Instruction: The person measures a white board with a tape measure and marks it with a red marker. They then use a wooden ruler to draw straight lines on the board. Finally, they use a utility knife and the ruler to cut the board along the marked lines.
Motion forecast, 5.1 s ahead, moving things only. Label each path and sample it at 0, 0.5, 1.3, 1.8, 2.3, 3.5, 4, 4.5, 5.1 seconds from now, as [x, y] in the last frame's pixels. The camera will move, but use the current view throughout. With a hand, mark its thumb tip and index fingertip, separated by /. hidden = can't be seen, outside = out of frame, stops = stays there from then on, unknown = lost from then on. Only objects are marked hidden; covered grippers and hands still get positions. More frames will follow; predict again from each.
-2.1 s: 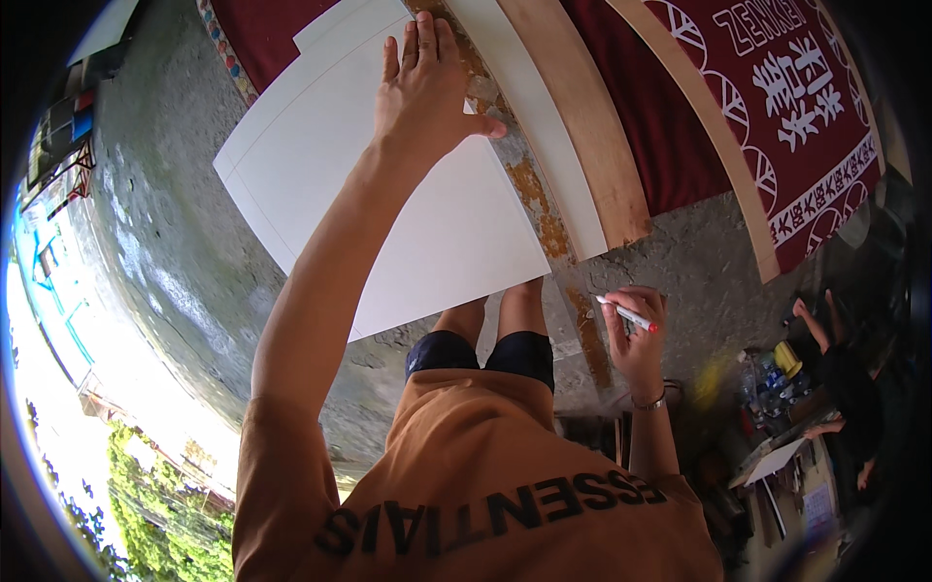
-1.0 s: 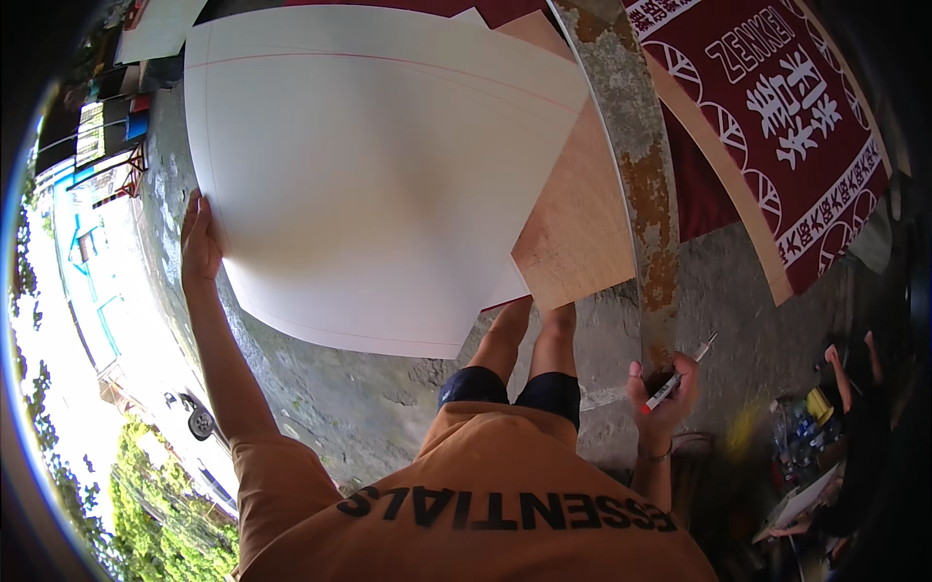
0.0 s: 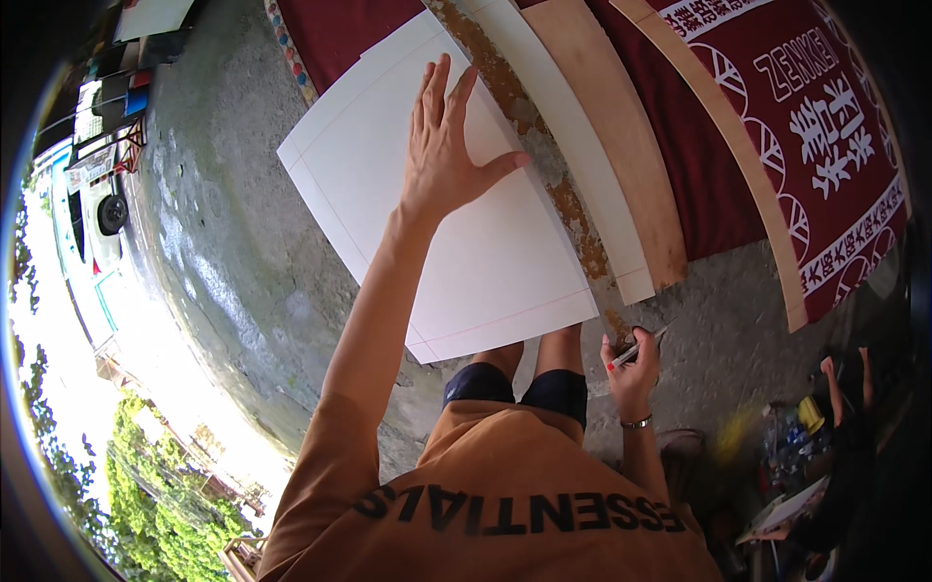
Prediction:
long rusty metal ruler: [546, 160] [542, 167] [546, 173] [527, 172] [524, 171] [532, 166] [536, 166] [537, 166] [535, 179]
white marker with red end: [638, 348] [635, 347] [629, 346] [621, 336] [620, 339] [623, 338] [624, 338] [625, 336] [674, 364]
right hand: [604, 342]/[631, 330] [603, 342]/[630, 326] [603, 341]/[628, 318] [592, 332]/[622, 307] [591, 334]/[622, 304] [594, 333]/[624, 305] [596, 336]/[624, 305] [596, 333]/[626, 305] [650, 357]/[675, 324]

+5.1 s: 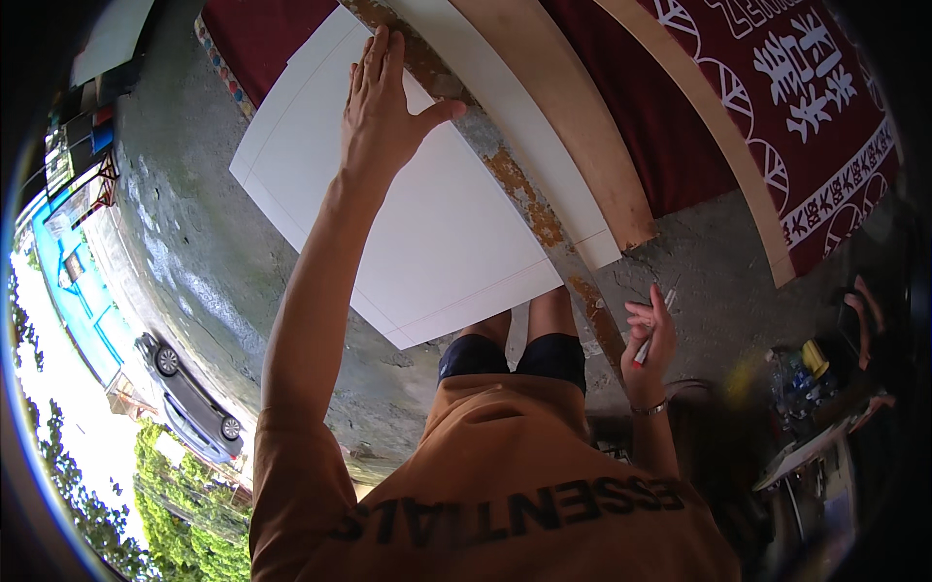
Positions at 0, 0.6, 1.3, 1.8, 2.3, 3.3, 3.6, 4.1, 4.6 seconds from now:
white boards with red lines: [422, 182] [422, 182] [422, 182] [422, 182] [422, 182] [407, 163] [405, 176] stops
long rusty metal ruler: [492, 148] [505, 138] [519, 141] [521, 152] [466, 96] [610, 45] [623, 72] stops
white marker with red end: [654, 327] outside outside [618, 270] [629, 329] [734, 322] [785, 334] [833, 170] [864, 189]
red ZENKEI printed banner: [794, 87] [794, 87] [794, 87] [794, 87] [794, 87] [794, 87] [794, 87] [794, 87] [815, 86]
left hand: [472, 117]/[393, 34] [481, 126]/[404, 34] [486, 126]/[405, 33] [484, 124]/[407, 34] [468, 133]/[396, 68] [360, 286]/[351, 274] [432, 253]/[428, 229] [691, 180]/[676, 167] [731, 201]/[713, 178]
right hand: [626, 322]/[651, 285] outside outside [597, 259]/[596, 243] [600, 329]/[620, 317] [713, 311]/[723, 300] [798, 335]/[798, 318] [828, 159]/[825, 160] [861, 174]/[862, 192]

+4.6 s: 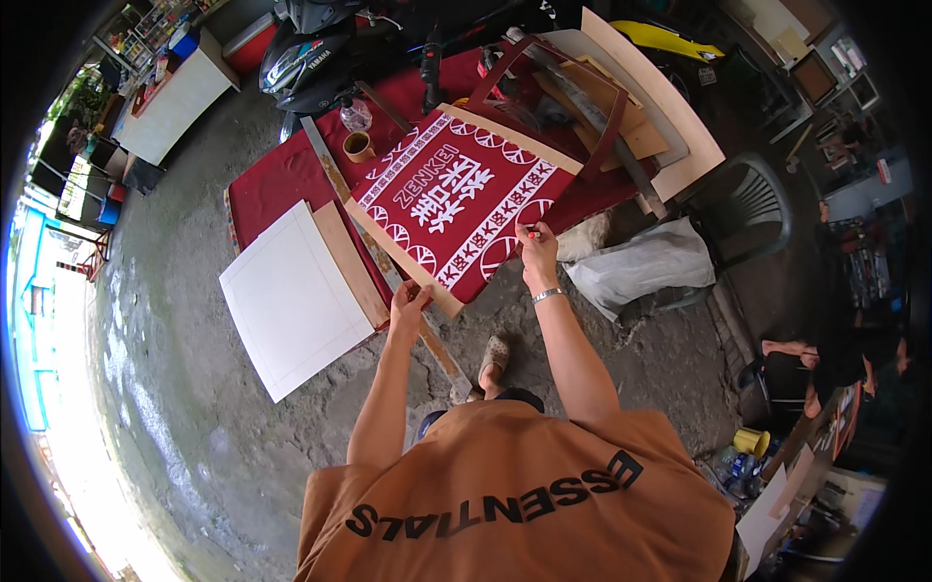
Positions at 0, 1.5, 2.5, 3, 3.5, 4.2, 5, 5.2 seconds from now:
long rusty metal ruler: [379, 258] [379, 258] [379, 258] [379, 258] [379, 258] [379, 258] [392, 217] [391, 209]
white marker with red end: [530, 230] [652, 197] [495, 181] [499, 196] [489, 221] [445, 164] stops
small translucent marker cap: hidden [362, 186] [413, 174] [428, 179] [447, 215] hidden hidden hidden
red ZENKEI printed banner: [454, 201] [604, 119] stops
left hand: [429, 284]/[426, 280] [405, 323]/[394, 326] [411, 184]/[411, 177] [426, 188]/[427, 183] [441, 219]/[460, 236] [383, 449]/[393, 439] [328, 442]/[341, 437] [340, 429]/[352, 425]
right hand: [520, 224]/[528, 232] [645, 175]/[639, 191] [457, 112]/[454, 131] [447, 134]/[451, 153] [445, 187]/[453, 200] [431, 263]/[437, 249] [455, 317]/[473, 311] [445, 322]/[462, 319]

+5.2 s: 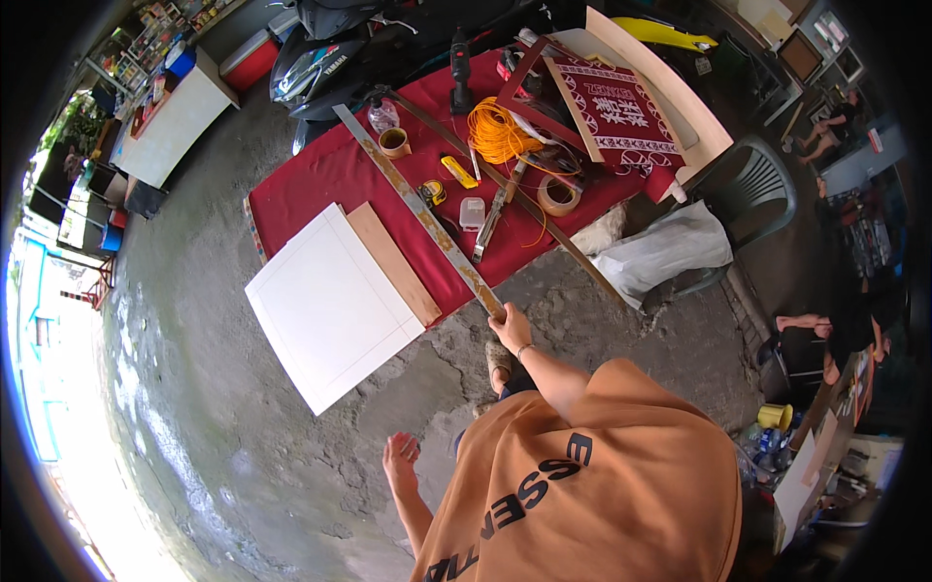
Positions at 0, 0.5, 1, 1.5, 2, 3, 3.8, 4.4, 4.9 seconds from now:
long rusty metal ruler: [419, 211] [445, 244] stops
left hand: [389, 439]/[399, 434] [413, 373]/[419, 375] [490, 413]/[484, 412] [593, 417]/[581, 410] [626, 426]/[618, 420] [729, 538]/[725, 535] [749, 559]/[745, 557] [759, 552]/[757, 548] [760, 556]/[758, 551]
right hand: [487, 318]/[503, 313] [547, 330]/[552, 336] [515, 504]/[503, 506] [551, 513]/[545, 511] [624, 560]/[619, 558] [676, 561]/[671, 560] outside outside outside

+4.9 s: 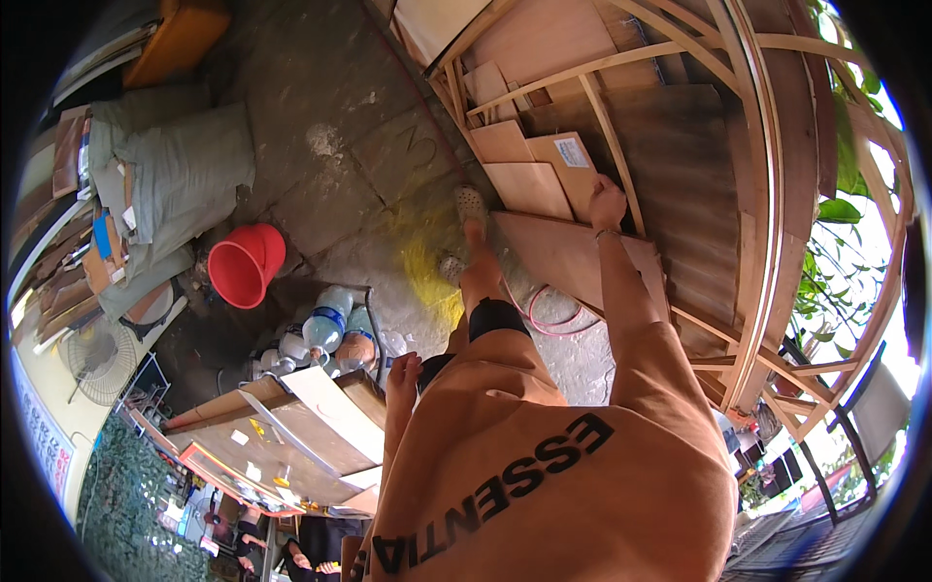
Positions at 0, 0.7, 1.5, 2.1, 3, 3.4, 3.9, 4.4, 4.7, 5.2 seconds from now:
small notched plywood piece: [645, 501] [645, 501] [645, 501] [645, 501] [645, 501] [645, 501] [645, 501] [645, 497] [647, 506] [618, 530]
large plywood sheet with sticker: [568, 172] [611, 159] [572, 428] [717, 453] [652, 516] [690, 485] [699, 471] [682, 474] stops
left hand: [412, 358]/[414, 354] [416, 351]/[419, 345] [471, 407]/[486, 385] [634, 498]/[652, 487] [669, 496]/[664, 496] [700, 478]/[697, 476] [713, 467]/[709, 463] [699, 468]/[696, 466] stops
right hand: [601, 185]/[597, 177] [679, 163]/[679, 156] [615, 510]/[617, 508] [656, 536]/[669, 539] [617, 529]/[617, 523] [651, 510]/[651, 504] [643, 495]/[643, 491] [636, 490]/[636, 488] [638, 504]/[638, 501] [616, 528]/[614, 526]

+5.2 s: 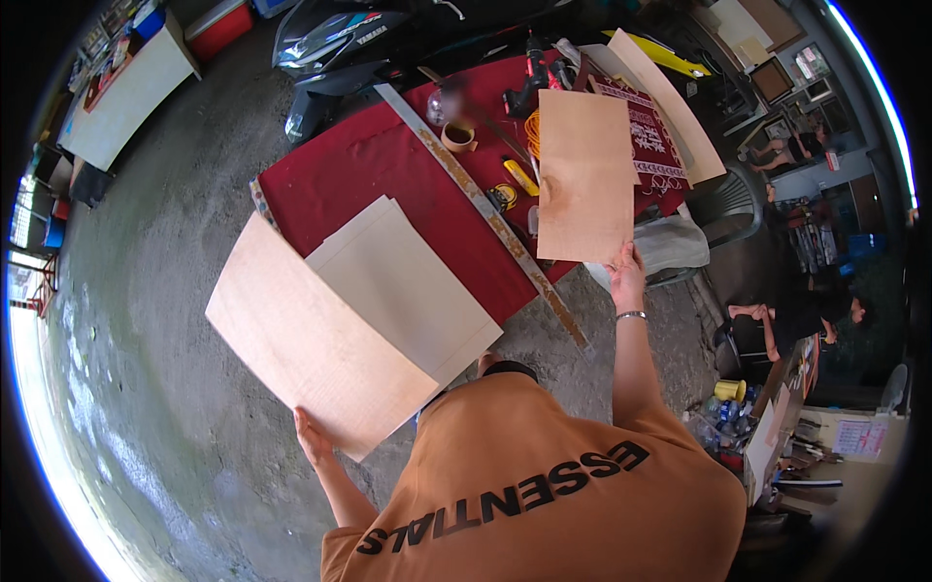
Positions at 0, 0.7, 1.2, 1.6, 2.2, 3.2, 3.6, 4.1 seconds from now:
white boards with red lines: [408, 288] [408, 288] [390, 289] [386, 297] [383, 301] [432, 254] [417, 258] [481, 219]
small notched plywood piece: [585, 175] [548, 184] [548, 184] [548, 184] [548, 184] [548, 184] [548, 184] hidden
large plywood sheet with sticker: [313, 342] [284, 420] [323, 350] [321, 348] [312, 348] [345, 293] [341, 303] [352, 293]
left hand: [296, 409]/[303, 397] [313, 487]/[313, 467] [314, 416]/[319, 404] [300, 409]/[308, 399] [291, 409]/[300, 399] [311, 358]/[319, 347] [312, 367]/[319, 357] [320, 357]/[328, 349]
right hand: [631, 245]/[626, 241] [574, 220]/[575, 217] [450, 285]/[460, 281] [441, 281]/[452, 273] [439, 264]/[443, 265] [503, 216]/[502, 217] [450, 246]/[459, 245] [636, 210]/[639, 214]

